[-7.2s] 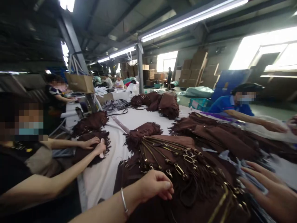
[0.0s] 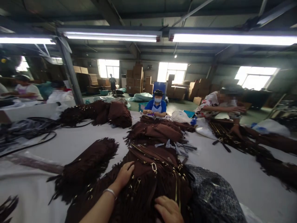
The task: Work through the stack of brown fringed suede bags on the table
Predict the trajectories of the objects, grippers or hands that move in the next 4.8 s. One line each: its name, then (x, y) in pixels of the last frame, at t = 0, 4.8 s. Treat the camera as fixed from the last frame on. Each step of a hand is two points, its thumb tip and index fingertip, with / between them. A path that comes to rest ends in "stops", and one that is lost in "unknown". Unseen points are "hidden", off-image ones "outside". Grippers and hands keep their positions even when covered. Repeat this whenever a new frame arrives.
stack of brown fringed suede bags: (149, 178) (148, 170)
left hand: (133, 165)/(134, 162) (134, 144)/(132, 149)
right hand: (158, 217)/(155, 208) (161, 159)/(160, 160)

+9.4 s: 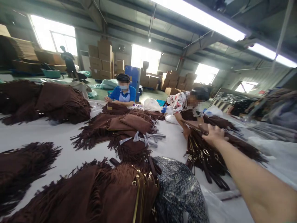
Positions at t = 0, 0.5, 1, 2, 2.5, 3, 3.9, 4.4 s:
stack of brown fringed suede bags: (207, 149) (213, 148) stops
brown fringed suede bag with wrist strap: (60, 201) (60, 201) (60, 201) outside outside outside outside outside
right hand: (204, 132)/(208, 127) (163, 166)/(161, 160) outside unknown

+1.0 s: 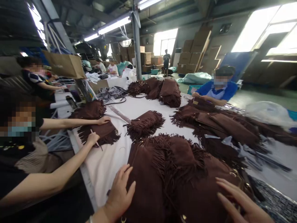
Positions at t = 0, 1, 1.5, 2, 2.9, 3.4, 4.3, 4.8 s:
brown fringed suede bag with wrist strap: (148, 180) (147, 189) (139, 212) outside outside outside (176, 221) (176, 219)
left hand: (132, 182)/(132, 169) (130, 190)/(136, 190) outside/(128, 216) outside outside outside outside outside
right hand: (217, 189)/(215, 176) outside outside unknown

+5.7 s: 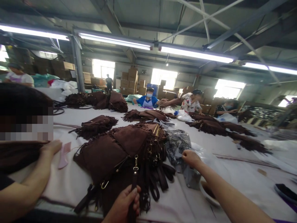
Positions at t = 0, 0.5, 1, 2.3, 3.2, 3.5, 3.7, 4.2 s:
brown fringed suede bag with wrist strap: (131, 140) (131, 143) (127, 145) (130, 146) (131, 145) (132, 145) (135, 147) (136, 156)
small clear plastic sleeve: (191, 173) (162, 193) (142, 214) outside outside outside outside outside
left hand: (138, 189)/(139, 191) (141, 191)/(145, 187) (144, 198)/(140, 201) (142, 196)/(140, 200) (142, 193)/(140, 200) (136, 160)/(139, 167) (141, 165)/(141, 168) (138, 181)/(140, 185)
right hand: (184, 156)/(183, 159) (163, 187)/(165, 187) (150, 188)/(148, 198) (145, 220)/outside (143, 213)/(143, 219) outside outside (140, 183)/(137, 184)

